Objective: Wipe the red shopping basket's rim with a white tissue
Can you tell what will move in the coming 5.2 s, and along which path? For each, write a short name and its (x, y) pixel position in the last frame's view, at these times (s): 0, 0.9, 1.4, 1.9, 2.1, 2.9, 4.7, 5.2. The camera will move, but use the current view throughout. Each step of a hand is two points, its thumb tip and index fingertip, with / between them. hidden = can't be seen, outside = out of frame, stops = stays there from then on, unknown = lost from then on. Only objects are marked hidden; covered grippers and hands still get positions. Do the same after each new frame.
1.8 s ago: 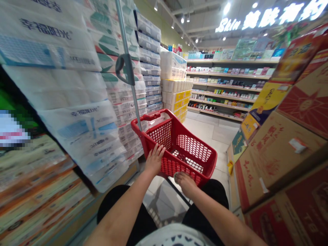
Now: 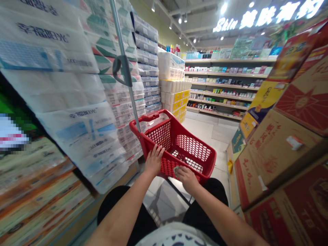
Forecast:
crumpled white tissue: (177, 171) (173, 167) (169, 167) (168, 166) (168, 165) (167, 164) (163, 164) (163, 165)
right hand: (177, 176)/(174, 174) (173, 173)/(171, 172) (169, 171)/(168, 171) unknown

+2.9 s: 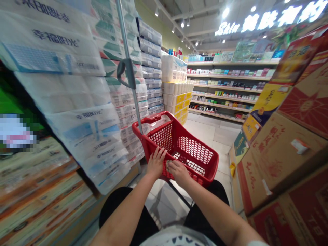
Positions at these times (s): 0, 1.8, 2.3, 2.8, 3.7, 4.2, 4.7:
crumpled white tissue: (169, 165) (165, 165) (165, 166) (166, 169) (166, 168) (165, 167) (166, 171)
right hand: (168, 170)/(168, 170) (164, 167)/(162, 170) (163, 170)/(164, 172) (166, 171)/(164, 173) (166, 173)/(164, 174) (164, 169)/(164, 170) (165, 174)/(164, 175)

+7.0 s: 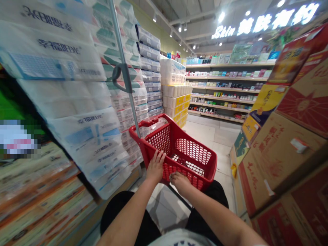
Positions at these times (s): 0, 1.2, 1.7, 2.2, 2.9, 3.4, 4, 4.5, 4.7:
crumpled white tissue: (172, 177) (172, 178) (171, 177) (170, 175) (169, 174) (167, 173) stops
right hand: (171, 182)/(170, 182) (172, 182)/(172, 184) (173, 181)/(171, 180) (171, 179)/(170, 180) (169, 177)/(169, 178) (167, 176)/(167, 177) (166, 175)/(166, 176) stops

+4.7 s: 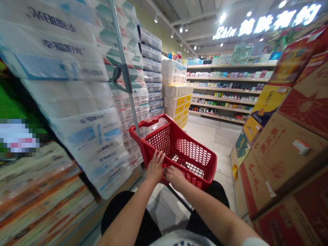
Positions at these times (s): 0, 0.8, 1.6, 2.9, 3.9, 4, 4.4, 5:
crumpled white tissue: (166, 173) (166, 174) (167, 176) (171, 175) (172, 175) (175, 177) stops
right hand: (166, 175)/(165, 175) (166, 176)/(166, 176) (168, 180)/(167, 180) (170, 179)/(169, 178) (173, 180)/(173, 180) (175, 182)/(175, 182) stops

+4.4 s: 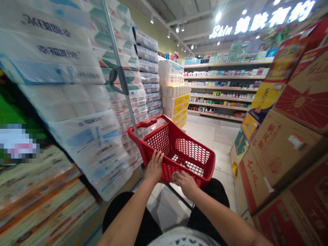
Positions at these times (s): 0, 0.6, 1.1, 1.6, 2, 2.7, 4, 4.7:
crumpled white tissue: (175, 176) (175, 176) (178, 180) (171, 168) (173, 171) (176, 174) (181, 179) (181, 178)
left hand: (158, 165)/(163, 154) (159, 165)/(164, 154) (159, 166)/(163, 154) (159, 165)/(163, 154) (159, 165)/(163, 154) (159, 166)/(166, 155) (164, 169)/(169, 157) (164, 170)/(170, 157)
right hand: (176, 182)/(176, 182) (176, 182)/(175, 182) (178, 184)/(178, 185) (170, 171)/(168, 170) (173, 173)/(171, 174) (176, 176)/(174, 176) (182, 179)/(180, 179) (183, 179)/(180, 178)

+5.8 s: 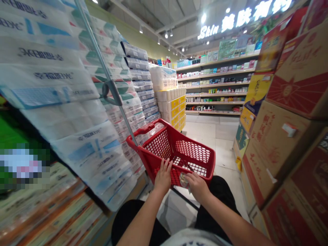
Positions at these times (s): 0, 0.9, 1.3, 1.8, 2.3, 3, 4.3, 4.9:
crumpled white tissue: (184, 180) (186, 180) (186, 180) (187, 181) (188, 183) (190, 183) (192, 182) (192, 181)
left hand: (167, 174)/(171, 161) (168, 175)/(174, 162) (169, 176)/(176, 163) (169, 176)/(176, 163) (170, 177)/(178, 164) (171, 178)/(179, 165) (175, 179)/(183, 167) (176, 180)/(185, 167)
right hand: (187, 181)/(183, 178) (186, 182)/(186, 181) (188, 182)/(186, 182) (189, 183)/(186, 182) (190, 184)/(189, 184) (192, 185)/(190, 184) (195, 184)/(192, 182) (196, 181)/(192, 180)

